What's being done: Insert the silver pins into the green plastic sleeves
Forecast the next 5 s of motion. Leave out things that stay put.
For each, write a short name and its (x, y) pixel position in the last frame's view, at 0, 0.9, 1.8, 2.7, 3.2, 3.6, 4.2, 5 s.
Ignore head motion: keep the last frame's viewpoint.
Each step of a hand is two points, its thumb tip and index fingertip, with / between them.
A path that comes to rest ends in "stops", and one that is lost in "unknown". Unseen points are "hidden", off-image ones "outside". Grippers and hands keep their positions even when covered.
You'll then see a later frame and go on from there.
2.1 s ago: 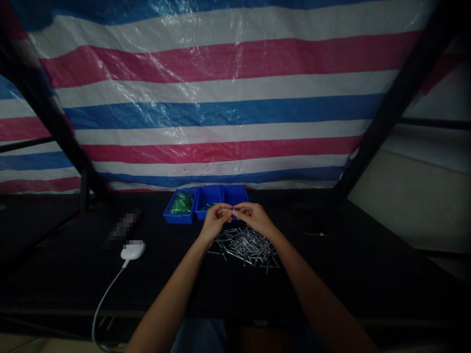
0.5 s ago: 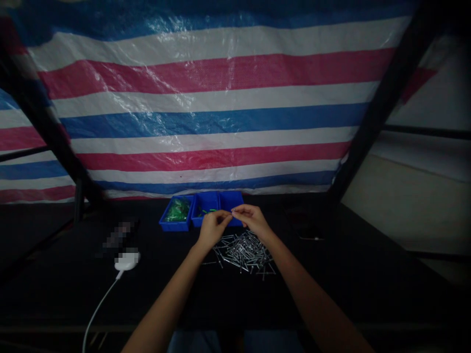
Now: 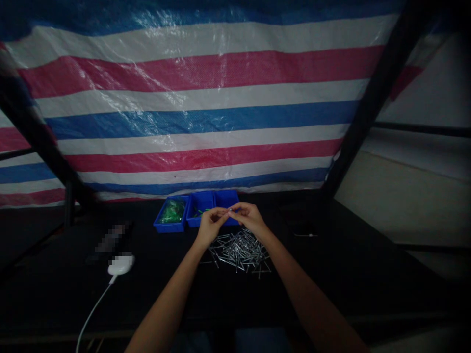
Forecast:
left hand: (230, 216)/(230, 213) (227, 214)/(226, 211) (235, 220)/(228, 216) (230, 220)/(226, 218) (121, 247)/(110, 235) (115, 249)/(106, 239) (118, 250)/(106, 241) (112, 250)/(101, 247)
right hand: (229, 213)/(229, 212) (232, 214)/(230, 212) (233, 211)/(229, 208) (230, 214)/(229, 210) (233, 209)/(233, 207) (236, 208)/(235, 206) (240, 210)/(238, 208) (228, 236)/(227, 234)

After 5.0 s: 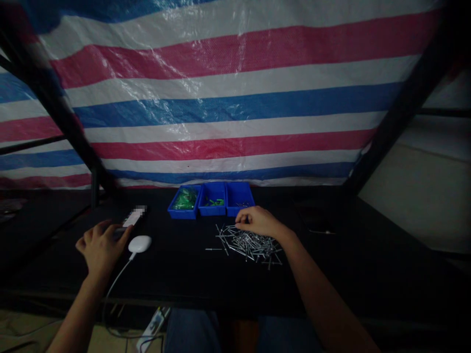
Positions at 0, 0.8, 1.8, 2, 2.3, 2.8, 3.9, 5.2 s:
silver pin: hidden hidden (235, 224) (234, 219) (240, 201) (243, 202) stops
left hand: (131, 229)/(121, 226) (128, 233)/(122, 232) (233, 201)/(234, 196) (230, 200)/(231, 197) (233, 202)/(235, 203) (244, 210)/(244, 207) (240, 207)/(240, 205) (243, 204)/(242, 205)
right hand: (239, 225)/(237, 223) (242, 233)/(241, 230) (239, 225)/(238, 226) (240, 218)/(239, 220) (247, 201)/(245, 202) (245, 199)/(241, 197) (241, 205)/(242, 206) (238, 209)/(239, 208)

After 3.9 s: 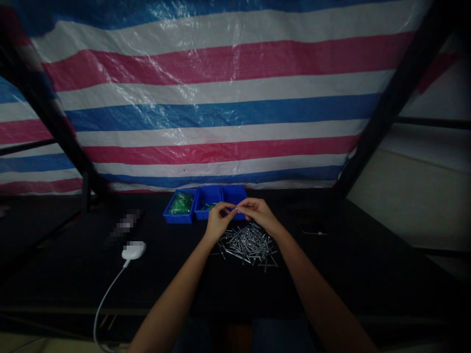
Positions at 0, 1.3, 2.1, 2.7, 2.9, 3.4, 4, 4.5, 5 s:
silver pin: (236, 208) (238, 209) (241, 207) (247, 201) hidden hidden hidden hidden hidden
left hand: (237, 211)/(236, 208) (239, 208)/(238, 209) (244, 216)/(237, 213) (224, 212)/(222, 208) (164, 223)/(159, 218) (117, 243)/(110, 243) stops
right hand: (238, 209)/(238, 209) (234, 212)/(235, 212) (242, 204)/(241, 201) (246, 201)/(245, 199) (245, 205)/(244, 203) (236, 230)/(235, 226) (238, 233)/(237, 233) (239, 233)/(241, 233) (245, 230)/(241, 232)

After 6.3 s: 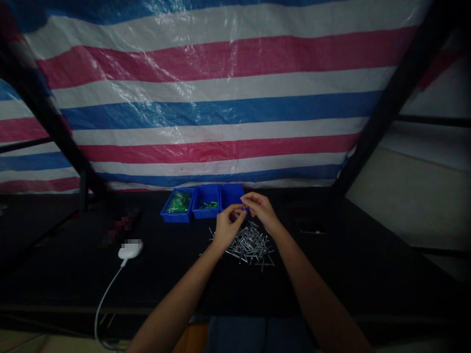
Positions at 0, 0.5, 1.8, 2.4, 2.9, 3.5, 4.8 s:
silver pin: (244, 206) (241, 205) (236, 205) (236, 203) (235, 198) (237, 202) hidden
left hand: (245, 213)/(245, 207) (243, 211)/(241, 209) (236, 205)/(235, 202) (236, 205)/(235, 203) (230, 202)/(229, 199) (233, 206)/(233, 201) unknown
right hand: (242, 199)/(242, 201) (241, 200)/(241, 202) (235, 213)/(237, 210) (239, 205)/(238, 206) (244, 199)/(241, 198) (243, 199)/(241, 202) (235, 229)/(235, 224)

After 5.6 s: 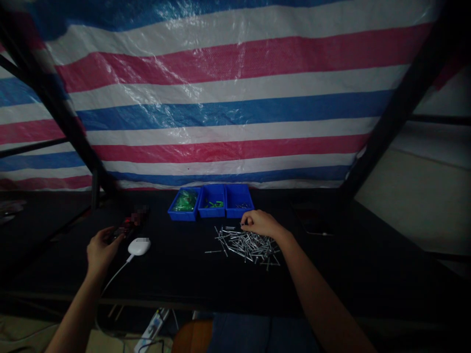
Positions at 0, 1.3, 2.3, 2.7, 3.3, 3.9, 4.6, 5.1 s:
silver pin: hidden (242, 224) (246, 203) (246, 206) (243, 205) (242, 203) stops
left hand: (123, 234)/(114, 229) (121, 234)/(114, 229) (247, 209)/(245, 206) (247, 212)/(247, 212) (243, 210)/(242, 208) (240, 206)/(239, 206) (242, 209)/(240, 207) (244, 211)/(239, 208)
right hand: (245, 228)/(243, 226) (243, 220)/(244, 223) (249, 198)/(248, 199) (251, 194)/(246, 195) (245, 202)/(244, 205) (245, 204)/(244, 202) (241, 205)/(240, 203) (248, 197)/(241, 190)

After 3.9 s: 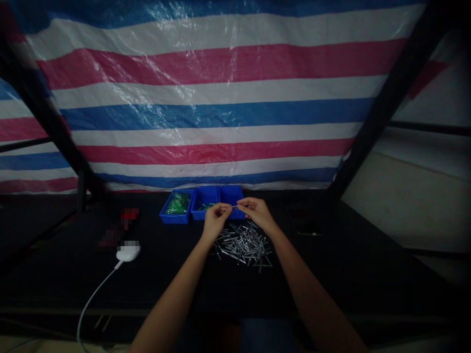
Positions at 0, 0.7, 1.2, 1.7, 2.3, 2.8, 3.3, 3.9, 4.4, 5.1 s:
silver pin: (235, 206) (233, 208) (232, 206) (232, 207) (233, 210) (229, 211) (234, 209) (231, 212) (228, 218) (223, 219)
left hand: (233, 209)/(232, 208) (235, 211)/(233, 210) (237, 214)/(232, 210) (235, 214)/(231, 210) (233, 213)/(232, 212) (230, 210)/(230, 206) (142, 218)/(132, 209) (136, 219)/(118, 215) (176, 225)/(176, 217) (221, 228)/(221, 226)
right hand: (238, 207)/(237, 204) (234, 207)/(233, 206) (241, 200)/(234, 193) (238, 202)/(233, 202) (235, 206)/(234, 211) (230, 217)/(232, 213) (236, 209)/(238, 209) (232, 213)/(231, 213) (231, 220)/(228, 218) (232, 214)/(229, 209)

